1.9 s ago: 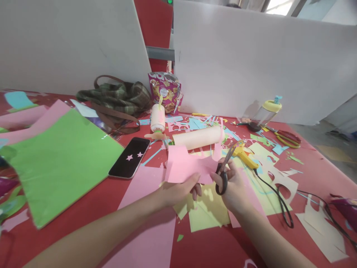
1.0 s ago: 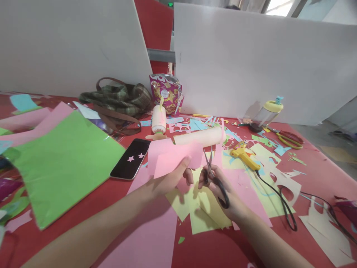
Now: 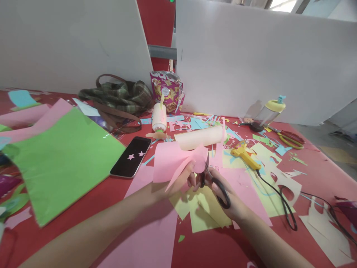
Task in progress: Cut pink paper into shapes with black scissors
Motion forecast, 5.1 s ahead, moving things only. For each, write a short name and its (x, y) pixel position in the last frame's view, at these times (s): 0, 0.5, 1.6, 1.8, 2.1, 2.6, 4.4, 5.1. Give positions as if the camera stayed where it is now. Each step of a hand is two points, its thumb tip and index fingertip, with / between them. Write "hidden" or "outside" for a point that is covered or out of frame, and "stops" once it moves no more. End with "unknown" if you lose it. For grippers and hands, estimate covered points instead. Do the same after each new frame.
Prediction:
left hand: (191, 167)/(194, 191) (191, 166)/(194, 195) (198, 163)/(196, 193) (195, 163)/(195, 191) (192, 166)/(196, 194) (192, 166)/(196, 191) (191, 166)/(187, 189) (194, 164)/(186, 189)
right hand: (212, 186)/(202, 172) (214, 186)/(208, 172) (212, 184)/(205, 174) (212, 183)/(205, 173) (211, 183)/(200, 175) (209, 183)/(201, 178) stops

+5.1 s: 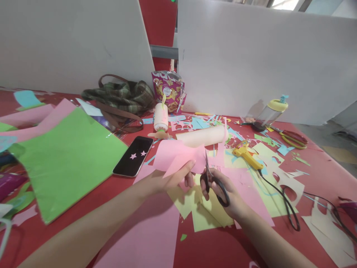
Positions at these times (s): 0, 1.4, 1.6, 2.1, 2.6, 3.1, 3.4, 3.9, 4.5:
black-handled scissors: (210, 176) (206, 184) (206, 185) (205, 184) (204, 187) (203, 188) stops
small pink paper piece: (179, 158) (172, 153) stops
left hand: (196, 163)/(189, 188) (187, 166)/(176, 197) (188, 169)/(175, 199) (186, 170)/(176, 196) (185, 170)/(183, 191) (184, 171)/(182, 190) (183, 170)/(178, 194) (183, 171)/(178, 193) (182, 171)/(180, 191)
right hand: (212, 183)/(204, 179) (209, 196)/(199, 186) (211, 196)/(198, 186) (211, 197)/(199, 189) (209, 198)/(196, 191) (207, 200)/(196, 192) stops

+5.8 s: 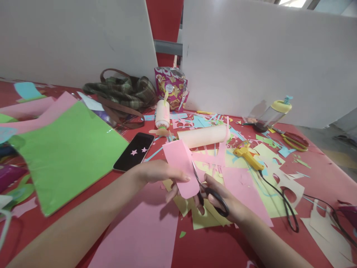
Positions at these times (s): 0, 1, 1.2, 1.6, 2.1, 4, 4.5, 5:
black-handled scissors: (203, 189) (203, 189) (203, 188) (203, 189) (202, 188) (220, 174) (218, 174) (223, 171)
small pink paper piece: (182, 166) (181, 164) (182, 164) (182, 164) (181, 164) (182, 159) (193, 165) (198, 160)
left hand: (189, 181)/(189, 196) (189, 179)/(193, 190) (189, 178)/(193, 189) (188, 177)/(189, 187) (189, 178)/(190, 185) (197, 166)/(187, 190) (199, 167)/(195, 186) (184, 144)/(188, 138)
right hand: (210, 199)/(204, 193) (205, 198)/(205, 189) (205, 197)/(204, 190) (204, 197)/(205, 187) (202, 197)/(205, 187) (208, 178)/(216, 170) (205, 181)/(215, 170) (211, 175)/(220, 167)

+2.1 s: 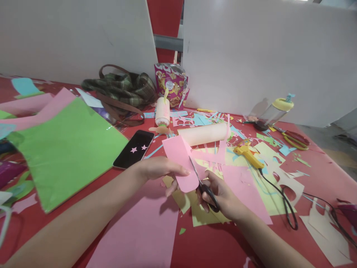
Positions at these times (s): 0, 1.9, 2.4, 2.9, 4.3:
black-handled scissors: (202, 186) (220, 172) (218, 172) (224, 169) (204, 181)
small pink paper piece: (181, 162) (182, 156) (193, 163) (198, 158) (190, 157)
left hand: (189, 175)/(190, 183) (197, 163)/(187, 188) (199, 165)/(195, 184) (184, 142)/(188, 135) (187, 154)/(194, 146)
right hand: (202, 195)/(205, 185) (208, 176)/(216, 168) (205, 179)/(215, 167) (211, 173)/(220, 165) (202, 187)/(201, 182)

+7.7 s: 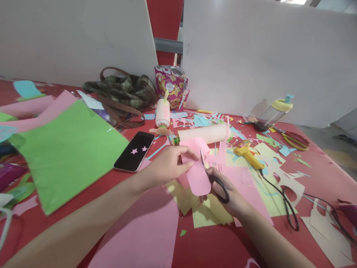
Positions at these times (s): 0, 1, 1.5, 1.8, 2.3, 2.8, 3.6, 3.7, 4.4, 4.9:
small pink paper piece: (197, 166) (196, 165) (197, 169) (197, 169) (196, 169) (196, 169) (196, 169) (197, 169) (200, 182) (202, 182)
left hand: (193, 164)/(198, 161) (193, 162)/(198, 158) (193, 166)/(198, 161) (193, 165)/(198, 161) (193, 165)/(199, 161) (192, 164)/(196, 156) (192, 164)/(197, 154) (193, 164)/(197, 154) (197, 174)/(203, 164) (197, 173)/(203, 162)
right hand: (213, 183)/(208, 184) (211, 185)/(211, 184) (212, 182)/(207, 183) (211, 183)/(208, 184) (211, 182)/(209, 184) (212, 182)/(210, 177) (210, 184)/(208, 176) (212, 185)/(207, 176) (216, 179)/(210, 174) (213, 179)/(211, 175)

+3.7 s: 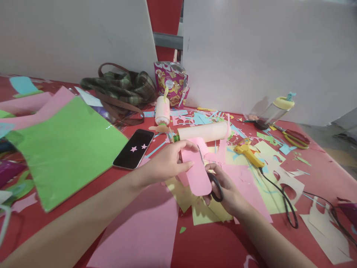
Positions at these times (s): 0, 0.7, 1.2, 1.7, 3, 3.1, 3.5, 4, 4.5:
black-handled scissors: (208, 174) (212, 172) (211, 172) (211, 173) (223, 165) (225, 166) (217, 173) (214, 172) (210, 174)
small pink paper piece: (197, 167) (200, 180) (201, 180) (202, 180) (198, 192) (194, 203) (186, 210) (192, 182) (189, 166)
left hand: (193, 162)/(197, 152) (197, 172)/(203, 162) (197, 171)/(203, 160) (198, 170)/(202, 159) (192, 182)/(204, 181) (189, 187)/(203, 189) (185, 193)/(205, 202) (188, 179)/(194, 188) (180, 165)/(192, 171)
right hand: (212, 183)/(207, 174) (216, 177)/(210, 172) (213, 177)/(210, 172) (211, 178)/(209, 173) (221, 173)/(223, 163) (214, 174)/(223, 162) (206, 182)/(217, 168) (207, 183)/(214, 167) (205, 177)/(209, 170)

